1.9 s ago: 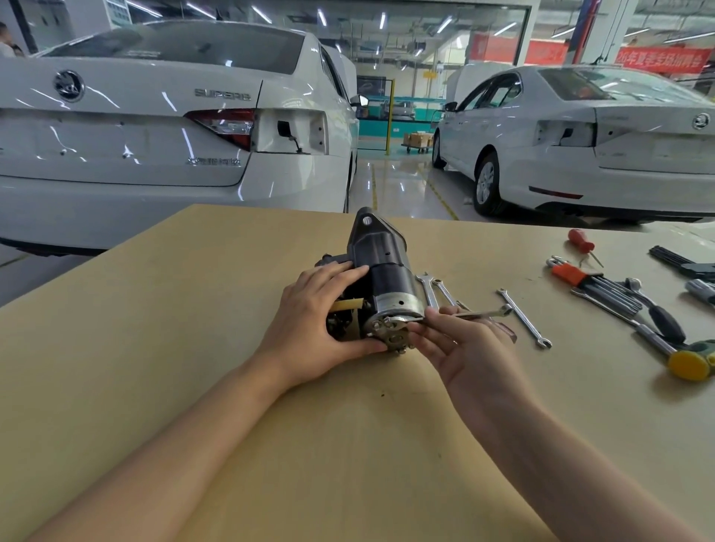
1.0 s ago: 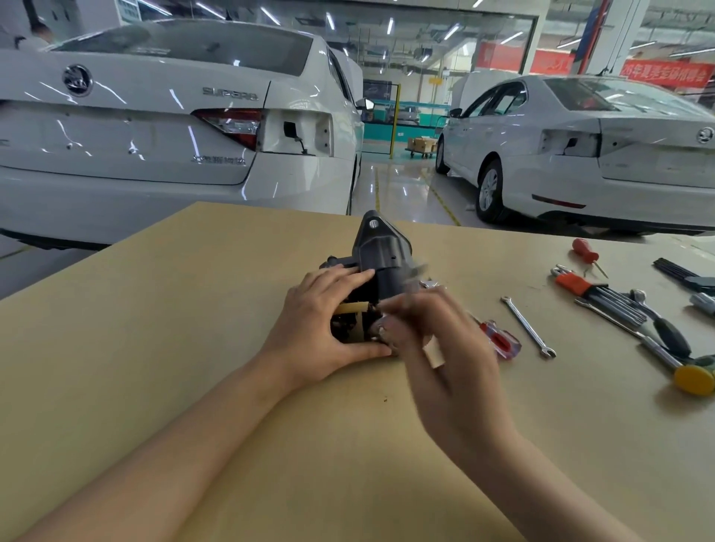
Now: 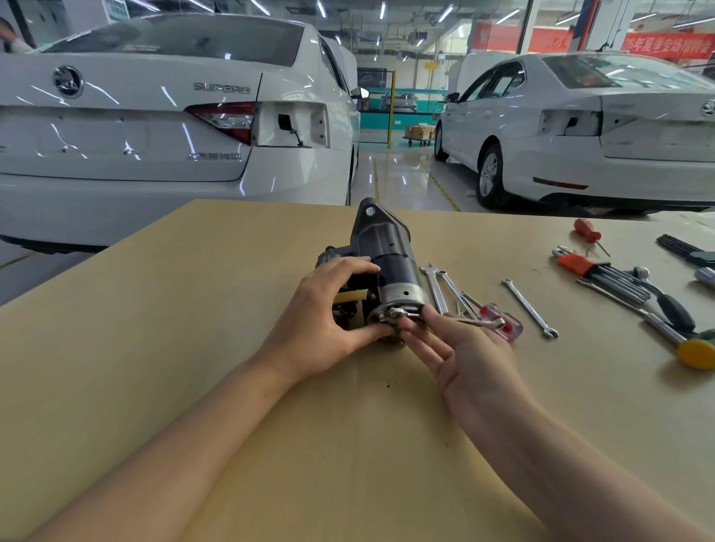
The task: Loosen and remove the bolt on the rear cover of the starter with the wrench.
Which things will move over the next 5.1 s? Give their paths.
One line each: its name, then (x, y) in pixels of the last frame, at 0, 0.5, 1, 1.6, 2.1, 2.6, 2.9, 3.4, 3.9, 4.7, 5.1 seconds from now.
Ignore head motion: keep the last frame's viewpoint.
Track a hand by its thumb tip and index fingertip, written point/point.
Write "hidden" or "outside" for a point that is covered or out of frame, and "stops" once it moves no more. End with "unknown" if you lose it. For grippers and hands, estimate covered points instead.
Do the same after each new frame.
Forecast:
silver combination wrench: (449, 320) (337, 339) (461, 307) (461, 301) (377, 286) (477, 287) (468, 305) (462, 317) (461, 296) (469, 298) (462, 310)
left hand: (391, 329)/(379, 269) (376, 325)/(379, 270) (392, 327)/(365, 284) (387, 325)/(365, 285) (396, 321)/(373, 286) (391, 326)/(370, 279) (390, 326)/(367, 278) (395, 326)/(370, 276) (388, 323)/(369, 274) (393, 329)/(371, 281) (389, 325)/(372, 277)
right hand: (417, 308)/(418, 307) (357, 322)/(350, 318) (424, 301)/(436, 300) (427, 298)/(439, 295) (380, 301)/(377, 297) (449, 281)/(442, 287) (439, 311)/(438, 302) (432, 318)/(434, 313) (425, 302)/(435, 293) (440, 289)/(439, 292) (426, 300)/(432, 301)

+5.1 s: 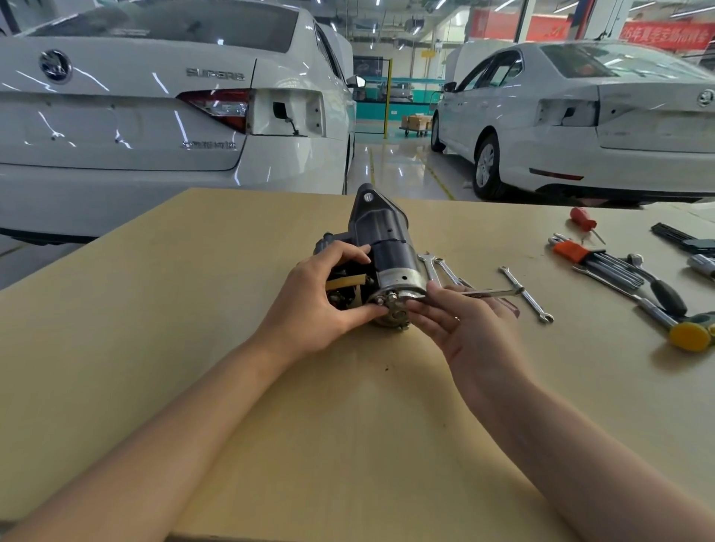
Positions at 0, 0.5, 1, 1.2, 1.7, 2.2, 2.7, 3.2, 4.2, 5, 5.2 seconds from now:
silver combination wrench: (460, 294) (451, 309) (356, 273) (364, 271) (461, 295) (461, 287) (414, 270) (461, 286) (430, 261) (462, 290) (459, 295)
right hand: (424, 285)/(431, 286) (413, 298)/(415, 300) (371, 291)/(370, 284) (372, 287)/(369, 281) (422, 289)/(427, 288) (422, 276)/(430, 280) (390, 284)/(387, 286) (421, 282)/(430, 283) (400, 275)/(399, 277) (433, 281)/(432, 277) (430, 287)/(424, 285)

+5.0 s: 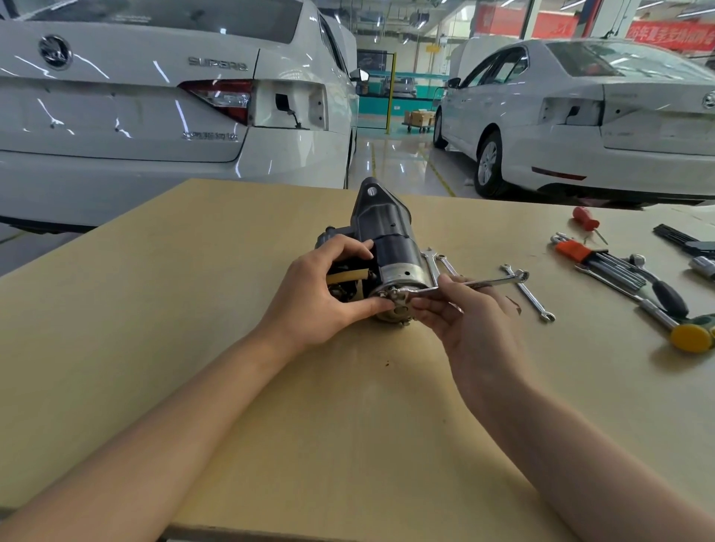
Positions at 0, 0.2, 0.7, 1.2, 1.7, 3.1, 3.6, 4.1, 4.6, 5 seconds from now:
silver combination wrench: (465, 286) (462, 291) (330, 294) (466, 284) (458, 293) (336, 298) (460, 294) (454, 306) (334, 308) (463, 292)
left hand: (396, 303)/(372, 258) (397, 303)/(373, 258) (370, 295)/(373, 259) (388, 305)/(369, 257) (390, 305)/(368, 257) (384, 303)/(376, 257) (414, 317)/(380, 256) (400, 303)/(376, 258) (375, 298)/(378, 254) (409, 316)/(378, 252)
right hand: (436, 277)/(435, 273) (432, 283)/(427, 281) (362, 299)/(356, 291) (437, 277)/(443, 272) (430, 288)/(435, 284) (362, 296)/(350, 289) (428, 293)/(435, 283) (419, 300)/(420, 291) (357, 299)/(352, 295) (435, 289)/(440, 279)

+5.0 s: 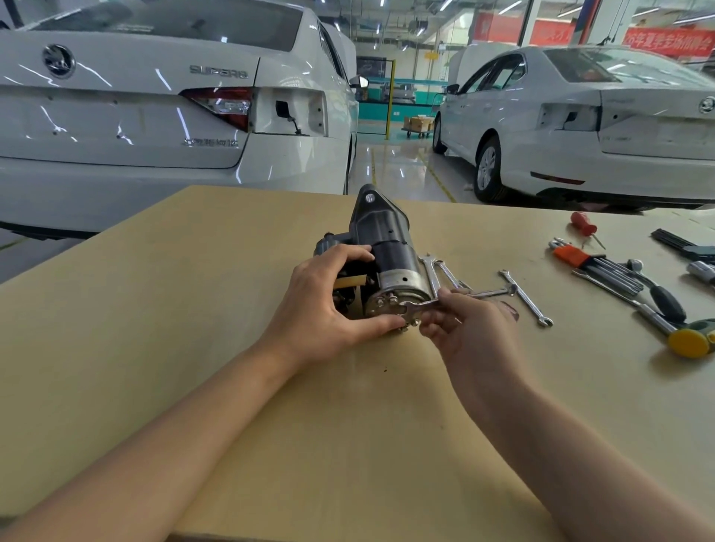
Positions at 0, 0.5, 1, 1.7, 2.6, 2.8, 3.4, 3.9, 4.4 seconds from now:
silver combination wrench: (460, 298) (464, 287) (329, 323) (461, 283) (466, 263) (469, 293) (455, 302) (396, 260) (455, 309)
left hand: (406, 322)/(376, 258) (409, 315)/(378, 260) (373, 306)/(374, 257) (413, 322)/(376, 255) (403, 322)/(375, 255) (408, 325)/(377, 255) (404, 307)/(378, 258) (393, 313)/(375, 255) (406, 318)/(377, 254)
right hand: (433, 295)/(438, 285) (431, 280)/(438, 284) (355, 312)/(349, 306) (426, 282)/(431, 277) (436, 271)/(447, 264) (440, 296)/(447, 286) (426, 298)/(430, 290) (383, 286)/(372, 285) (417, 303)/(421, 297)

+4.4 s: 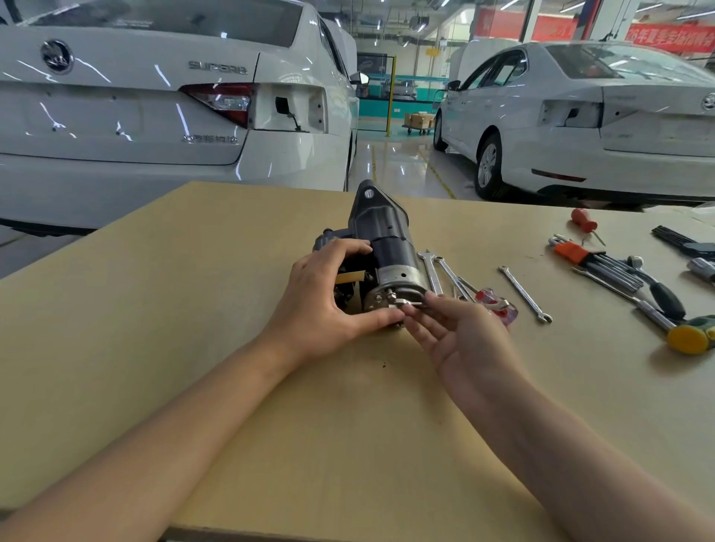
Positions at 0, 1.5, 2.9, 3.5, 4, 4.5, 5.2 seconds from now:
silver combination wrench: (454, 305) (448, 307) (450, 306) (328, 305) (459, 303) (463, 273) (450, 245)
left hand: (404, 314)/(376, 250) (404, 308)/(377, 253) (402, 307)/(373, 246) (368, 292)/(372, 245) (407, 321)/(373, 238) (409, 309)/(371, 239) (399, 321)/(373, 243)
right hand: (416, 298)/(420, 293) (418, 297)/(416, 293) (428, 304)/(437, 294) (344, 302)/(336, 295) (446, 304)/(460, 299) (440, 265)/(446, 268) (430, 254)/(435, 250)

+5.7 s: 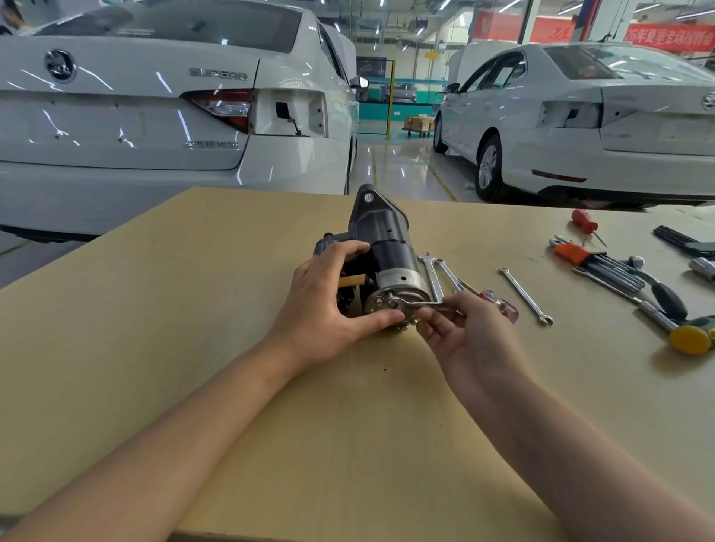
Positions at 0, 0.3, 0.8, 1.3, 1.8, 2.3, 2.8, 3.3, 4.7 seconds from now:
silver combination wrench: (448, 305) (459, 288) (461, 252) (446, 309) (322, 325) (459, 301) (452, 298) (355, 303) (470, 260)
left hand: (402, 315)/(371, 248) (402, 311)/(372, 248) (403, 321)/(374, 250) (404, 316)/(374, 250) (369, 295)/(375, 248) (407, 324)/(375, 251) (402, 309)/(377, 253) (381, 311)/(376, 250) (405, 323)/(376, 249)
right hand: (439, 302)/(449, 294) (442, 280)/(449, 277) (437, 255)/(439, 261) (432, 303)/(441, 295) (353, 321)/(336, 311) (442, 298)/(456, 293) (433, 289)/(439, 282) (360, 304)/(359, 299) (426, 261)/(441, 265)

